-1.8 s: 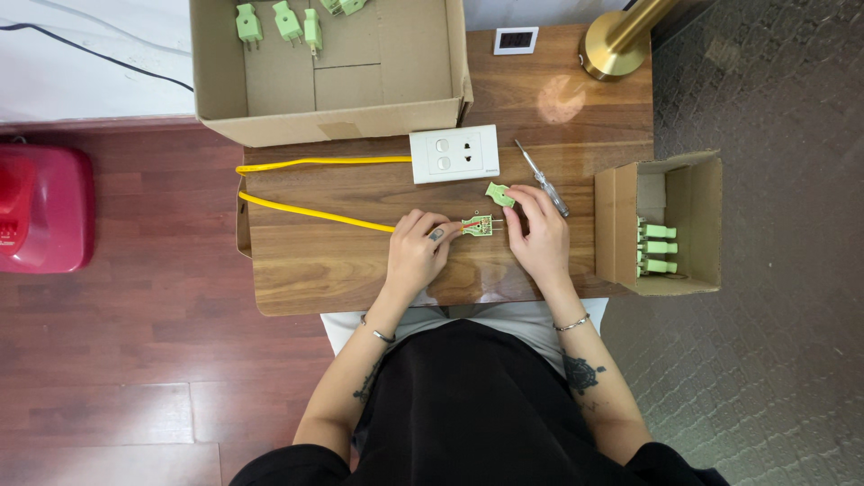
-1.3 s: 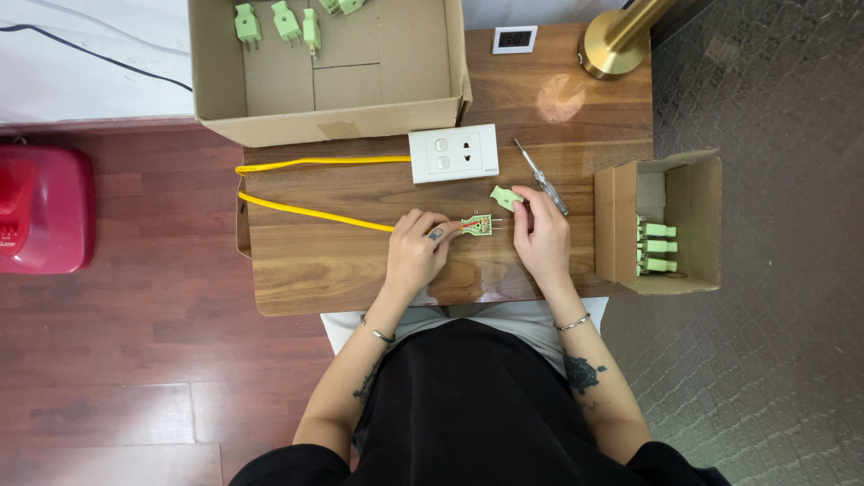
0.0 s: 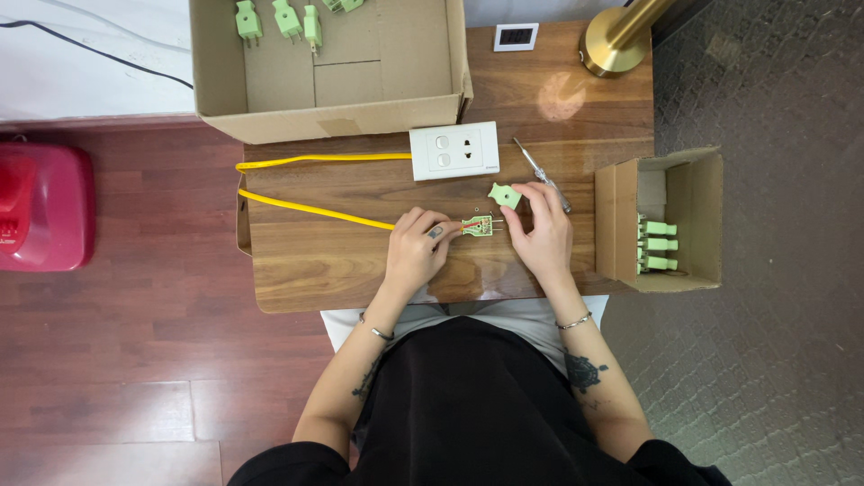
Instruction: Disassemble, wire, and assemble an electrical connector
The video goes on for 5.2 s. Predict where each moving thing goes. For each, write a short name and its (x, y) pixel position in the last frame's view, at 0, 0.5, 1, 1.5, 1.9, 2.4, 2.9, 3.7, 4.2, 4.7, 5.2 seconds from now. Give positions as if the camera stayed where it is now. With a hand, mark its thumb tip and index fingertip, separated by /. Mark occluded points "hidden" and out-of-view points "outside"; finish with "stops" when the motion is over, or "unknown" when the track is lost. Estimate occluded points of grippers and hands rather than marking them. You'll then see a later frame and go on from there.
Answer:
green plug cover: (505, 196) (480, 226) (477, 229) (478, 230) (479, 234) (482, 232) (481, 227) stops
left hand: (459, 227)/(459, 227) (459, 230)/(459, 230) (457, 230)/(458, 230) (465, 235)/(459, 227) (475, 240)/(477, 222) (474, 238)/(477, 229) (474, 234)/(472, 240) (473, 228)/(476, 226) (472, 211)/(472, 210) (472, 210)/(470, 207) (472, 233)/(475, 228)
right hand: (503, 208)/(514, 187) (483, 235)/(482, 214) (480, 238)/(479, 217) (479, 240)/(479, 220) (481, 241)/(481, 228) (486, 235)/(485, 229) (487, 236)/(488, 239) (482, 236)/(483, 216) stops

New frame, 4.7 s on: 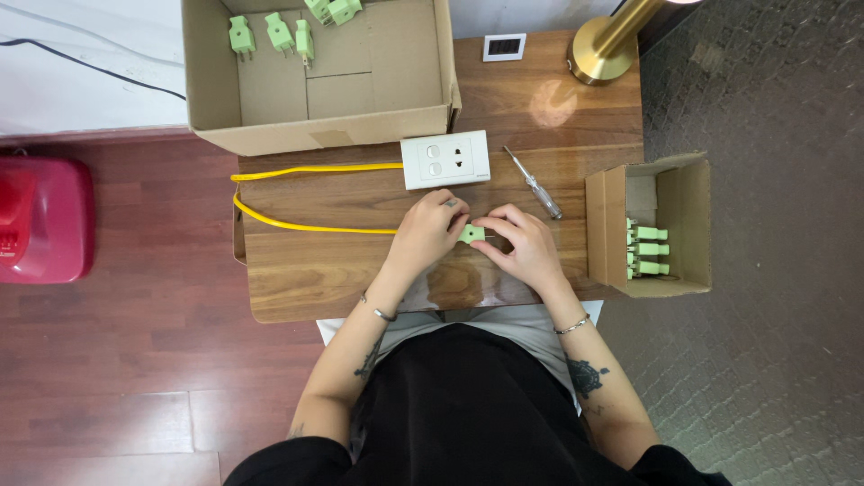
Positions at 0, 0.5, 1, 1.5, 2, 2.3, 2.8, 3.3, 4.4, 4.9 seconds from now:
green plug body with prongs: (473, 234) (477, 233) (478, 233) (476, 234) (475, 238) (475, 241) (480, 237) (472, 211) stops
green plug cover: (473, 234) (477, 233) (478, 233) (476, 234) (475, 238) (475, 241) (480, 237) (472, 211) stops
left hand: (464, 217)/(462, 215) (464, 241)/(467, 236) (468, 240)/(469, 233) (464, 246)/(468, 235) (459, 246)/(469, 242) (463, 248)/(471, 244) (473, 247)/(474, 235) (467, 225)/(466, 214) stops
right hand: (474, 241)/(475, 223) (474, 240)/(475, 223) (475, 241)/(476, 223) (475, 240)/(474, 223) (473, 248)/(475, 225) (474, 252)/(476, 231) (482, 246)/(485, 210) (491, 219)/(488, 214) (485, 214)/(483, 217) (475, 215)/(473, 217)

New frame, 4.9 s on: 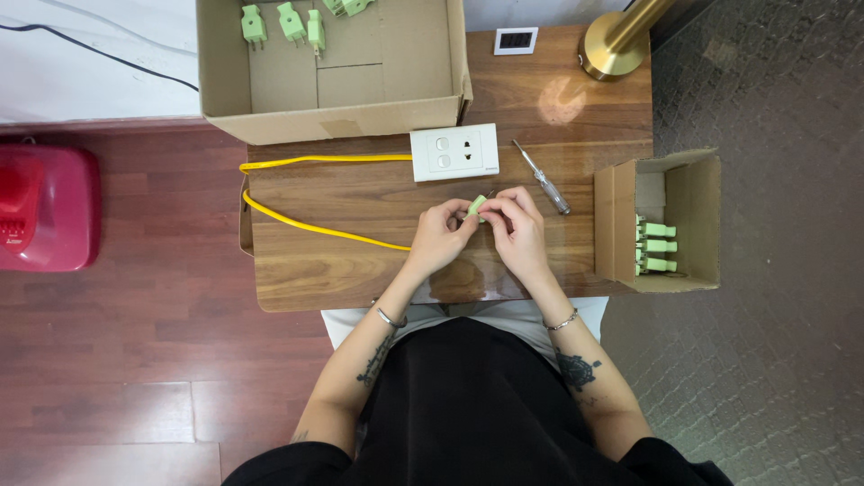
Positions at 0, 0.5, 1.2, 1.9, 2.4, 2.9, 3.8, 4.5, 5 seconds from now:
clear-handled tester screwdriver: (543, 180) (543, 180) (544, 184) (514, 234) (511, 226) stops
right hand: (483, 209)/(482, 211) (491, 206)/(488, 202) (547, 201)/(558, 199) (521, 245)/(524, 238) (518, 234)/(519, 218) (516, 234)/(520, 231) (514, 232)/(515, 214) (513, 231)/(518, 207) (521, 230)/(517, 211)

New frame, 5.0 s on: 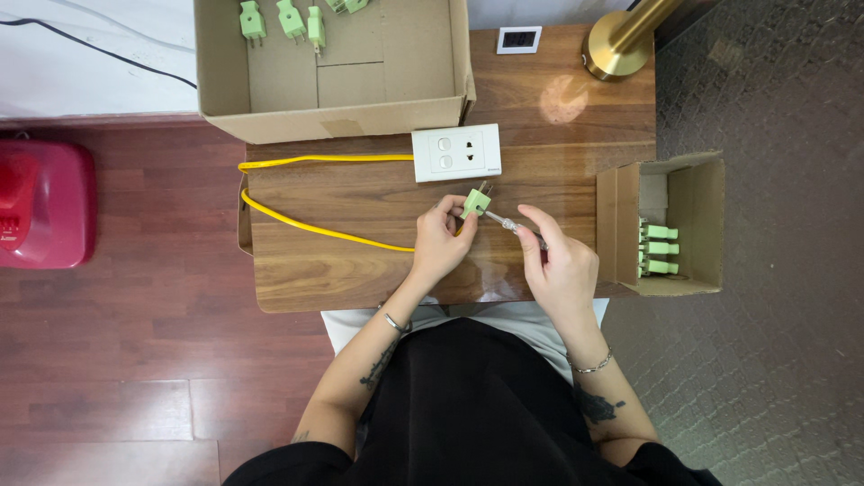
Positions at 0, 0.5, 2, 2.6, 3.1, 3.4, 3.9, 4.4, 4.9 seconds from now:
right hand: (525, 233)/(520, 214) (524, 234)/(525, 226) (527, 237)/(526, 228) (522, 235)/(521, 231) (516, 230)/(526, 236) (515, 232)/(522, 229) (519, 242)/(522, 232) (511, 233)/(523, 232) (511, 233)/(524, 220)

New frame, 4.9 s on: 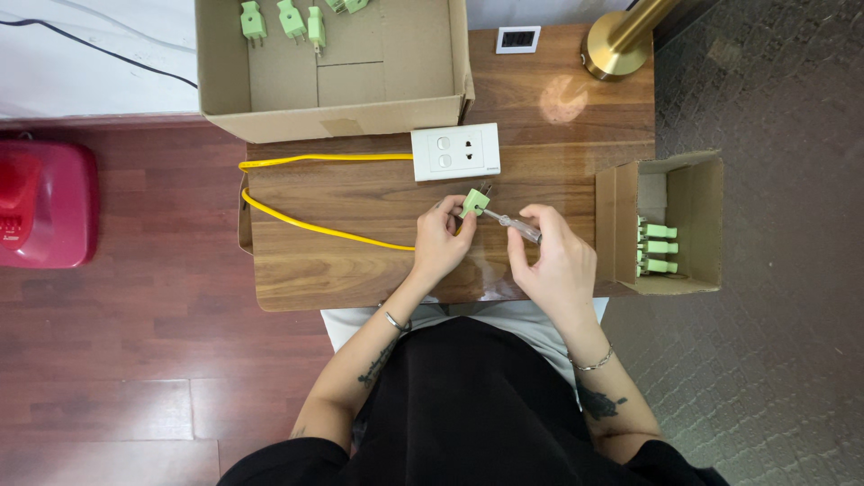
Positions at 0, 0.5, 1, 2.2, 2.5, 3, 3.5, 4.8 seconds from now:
green plug body with prongs: (475, 203) (476, 203) (475, 202) (476, 203) (477, 203) (482, 200) (490, 171) (475, 144)
green plug cover: (475, 203) (476, 203) (475, 202) (476, 203) (477, 203) (482, 200) (490, 171) (475, 144)
yellow cable: (329, 232) (330, 232) (330, 232) (330, 232) (330, 232) (331, 231) (350, 201) (347, 164)
clear-handled tester screwdriver: (510, 223) (507, 221) (510, 225) (542, 176) (542, 178) stops
left hand: (469, 217)/(470, 204) (469, 216)/(470, 204) (469, 216)/(470, 203) (471, 217)/(472, 203) (470, 217)/(471, 203) (478, 222)/(473, 213) (479, 224)/(485, 213) (457, 174)/(443, 152)
right hand: (510, 232)/(522, 218) (508, 230)/(518, 227) (515, 228)/(524, 226) (536, 198)/(550, 199) (535, 200)/(544, 195) (483, 214)/(473, 206) (486, 176)/(484, 161) (460, 151)/(473, 132)

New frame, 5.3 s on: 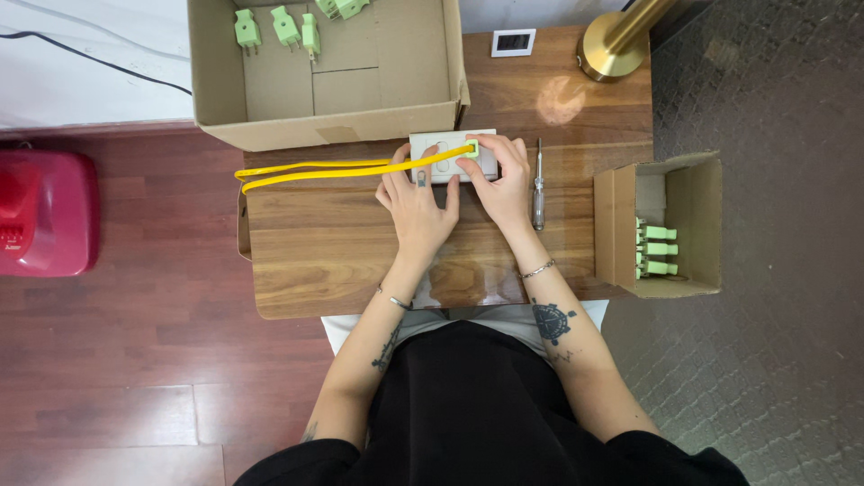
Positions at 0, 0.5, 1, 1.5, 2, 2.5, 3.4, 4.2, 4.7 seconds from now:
left hand: (456, 178)/(435, 149) (455, 178)/(440, 152) (457, 172)/(440, 153) (452, 173)/(437, 157) (436, 168)/(429, 148) (439, 161)/(420, 150) (439, 161)/(418, 161) stops

